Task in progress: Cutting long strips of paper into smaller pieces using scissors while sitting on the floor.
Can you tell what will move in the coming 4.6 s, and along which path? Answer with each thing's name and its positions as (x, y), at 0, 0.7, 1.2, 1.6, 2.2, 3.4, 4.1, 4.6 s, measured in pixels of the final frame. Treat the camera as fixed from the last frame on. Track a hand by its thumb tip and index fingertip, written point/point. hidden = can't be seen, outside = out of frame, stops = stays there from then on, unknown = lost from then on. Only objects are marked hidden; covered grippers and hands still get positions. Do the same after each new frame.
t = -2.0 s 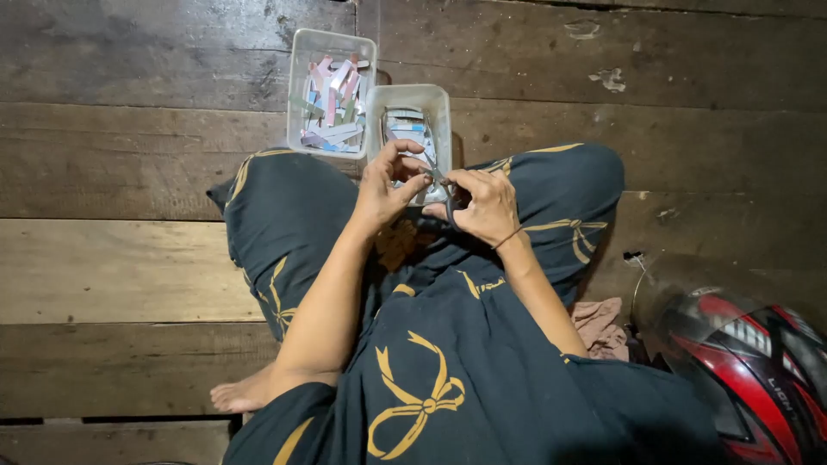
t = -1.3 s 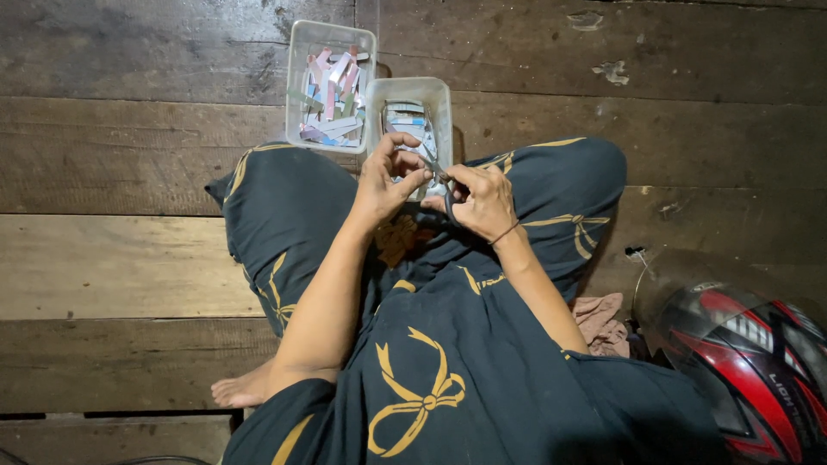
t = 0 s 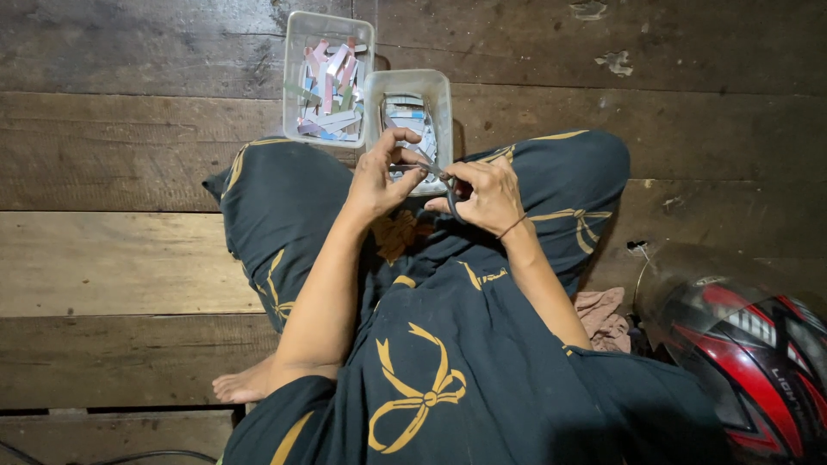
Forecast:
left hand: (420, 172)/(418, 140) (416, 163)/(404, 134) (406, 152)/(392, 142) (400, 147)/(397, 137) (423, 159)/(421, 147) (425, 161)/(422, 155) (420, 168)/(412, 135) (419, 168)/(410, 142)
right hand: (427, 206)/(443, 181) (425, 203)/(433, 189) (418, 195)/(427, 184) (425, 192)/(433, 178) (415, 196)/(437, 170) (425, 184)/(438, 166) (423, 201)/(443, 175) (422, 201)/(442, 176)

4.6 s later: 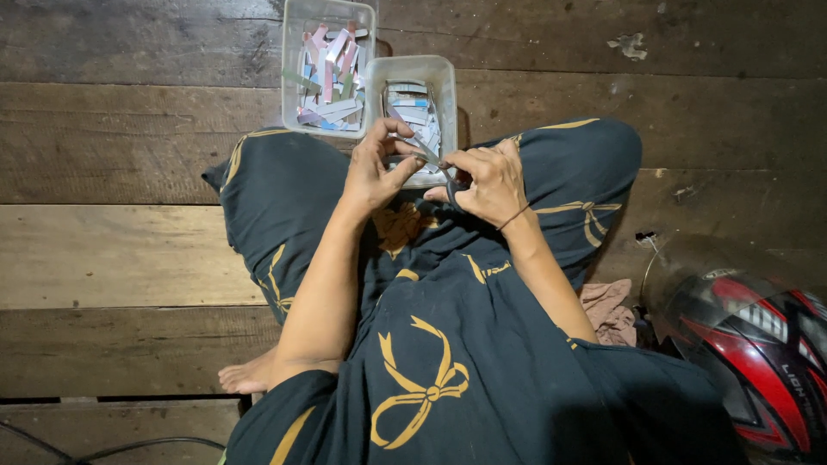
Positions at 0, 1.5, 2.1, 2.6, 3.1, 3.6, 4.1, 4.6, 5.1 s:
black-handled scissors: (441, 164) (456, 150) (445, 147) (435, 156) (435, 157) (433, 156) (445, 148) (437, 161) (435, 163)
left hand: (421, 160)/(412, 134) (406, 152)/(402, 152) (423, 145)/(417, 135) (421, 149)/(419, 136) (423, 155)/(423, 141) (421, 154)/(421, 140) (426, 150)/(424, 136) (421, 158)/(413, 122) (418, 161)/(409, 133)
right hand: (425, 195)/(445, 168) (440, 171)/(459, 151) (423, 170)/(433, 152) (434, 178)/(437, 155) (448, 180)/(435, 156) (429, 179)/(436, 156) (422, 173)/(444, 151) (423, 192)/(442, 163) (423, 192)/(441, 168)

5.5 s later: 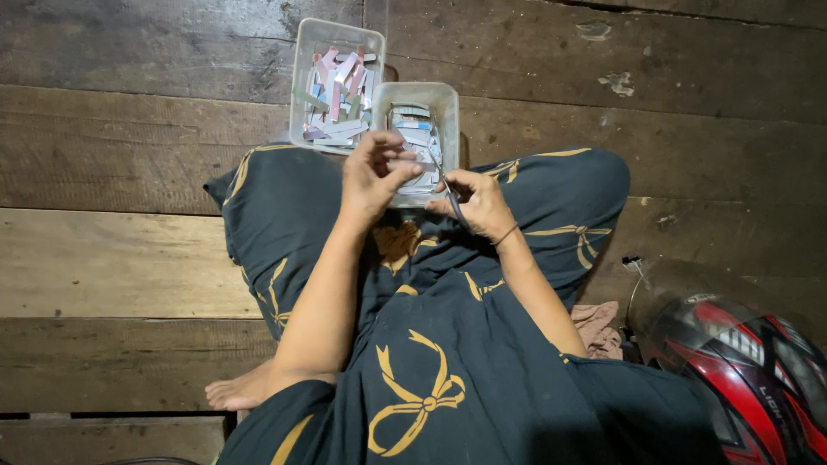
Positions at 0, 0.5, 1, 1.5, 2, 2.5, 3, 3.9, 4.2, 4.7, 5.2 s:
black-handled scissors: (446, 185) (444, 183) (439, 179) (438, 179) (438, 180) (452, 171) (439, 182) (449, 193) (449, 194) (456, 192) (475, 184)
grey paper strip: (406, 167) (412, 163) (417, 183) (420, 183) (421, 184) (422, 166) (416, 177) (418, 181) (417, 173) hidden hidden
left hand: (422, 167)/(401, 140) (413, 158)/(395, 145) (422, 171)/(410, 136) (421, 178)/(413, 150) (424, 177)/(413, 153) (427, 172)/(412, 148) (422, 181)/(419, 150) (424, 186)/(424, 160) (430, 183)/(425, 157) (393, 156)/(398, 149) (417, 160)/(417, 160)
right hand: (427, 208)/(436, 192) (424, 199)/(433, 187) (420, 206)/(440, 180) (419, 208)/(442, 182) (421, 205)/(439, 184) (435, 197)/(451, 177) (425, 212)/(446, 186) (437, 216)/(455, 195) (437, 220)/(451, 195) (437, 219)/(447, 196) (461, 215)/(472, 189)

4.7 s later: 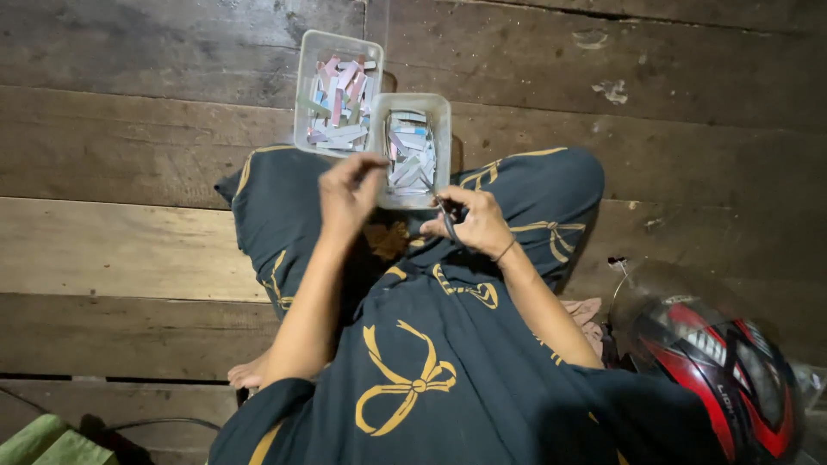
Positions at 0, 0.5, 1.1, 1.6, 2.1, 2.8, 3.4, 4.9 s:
black-handled scissors: (441, 203) (460, 194) (454, 191) (446, 199) (439, 206) (434, 205) (441, 185) (431, 198)
pale paper strip: hidden hidden (416, 167) (425, 195) (425, 204) (421, 205) (415, 194) (402, 184)
left hand: (383, 170)/(387, 165) (411, 165)/(411, 165) (412, 189)/(421, 170) (423, 194)/(423, 187) (428, 201)/(429, 195) (424, 201)/(423, 196) (417, 193)/(416, 182) (402, 183)/(392, 172)
right hand: (422, 227)/(432, 206) (447, 221)/(458, 198) (440, 219)/(453, 193) (426, 227)/(443, 196) (421, 232)/(439, 203) (417, 232)/(436, 204) (420, 210)/(433, 190) (414, 217)/(424, 202)

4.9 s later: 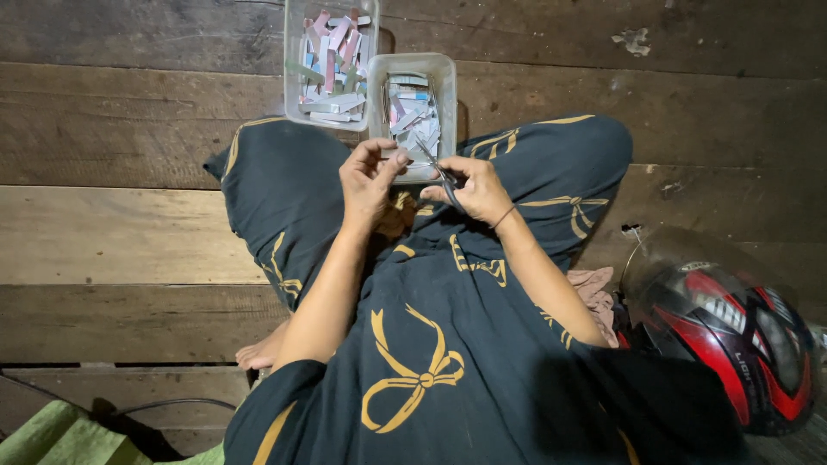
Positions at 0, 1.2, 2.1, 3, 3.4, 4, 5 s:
black-handled scissors: (438, 171) (434, 165) (433, 163) (435, 166) (434, 166) (435, 170) (447, 156)
pale paper strip: (406, 156) (414, 167) (416, 169) (410, 165) (410, 165) (412, 167) (318, 93)
left hand: (406, 155)/(394, 143) (418, 159)/(404, 137) (419, 164)/(403, 141) (415, 170)/(406, 138) (414, 172)/(406, 139) (417, 172)/(404, 143) (418, 146)/(418, 147)
right hand: (420, 192)/(430, 176) (417, 192)/(436, 168) (418, 190)/(435, 168) (422, 197)/(441, 170) (423, 199)/(440, 169) (422, 197)/(440, 170) (431, 183)/(446, 152)

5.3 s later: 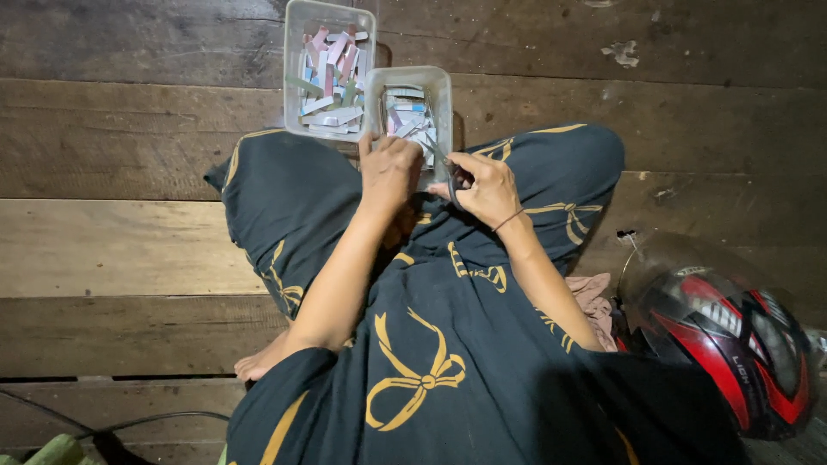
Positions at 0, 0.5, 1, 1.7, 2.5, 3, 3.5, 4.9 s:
black-handled scissors: (445, 160) (429, 172) (427, 173) (429, 173) (432, 178) (434, 182) (434, 175) (429, 173)
pinkish-white paper strip: (413, 134) (409, 166) (410, 169) (412, 169) (409, 175) (410, 178) (393, 158) (413, 173)
left hand: (419, 155)/(415, 159) (410, 167)/(394, 144) (408, 174)/(395, 155) (413, 171)/(395, 154) (414, 179)/(401, 148) (414, 182)/(404, 152) (399, 160)/(378, 147) (410, 173)/(394, 150)
right hand: (431, 190)/(445, 161) (418, 205)/(432, 175) (415, 204)/(432, 176) (417, 200)/(432, 178) (425, 209)/(436, 181) (426, 207)/(438, 181) (422, 201)/(429, 183) (418, 204)/(433, 172)

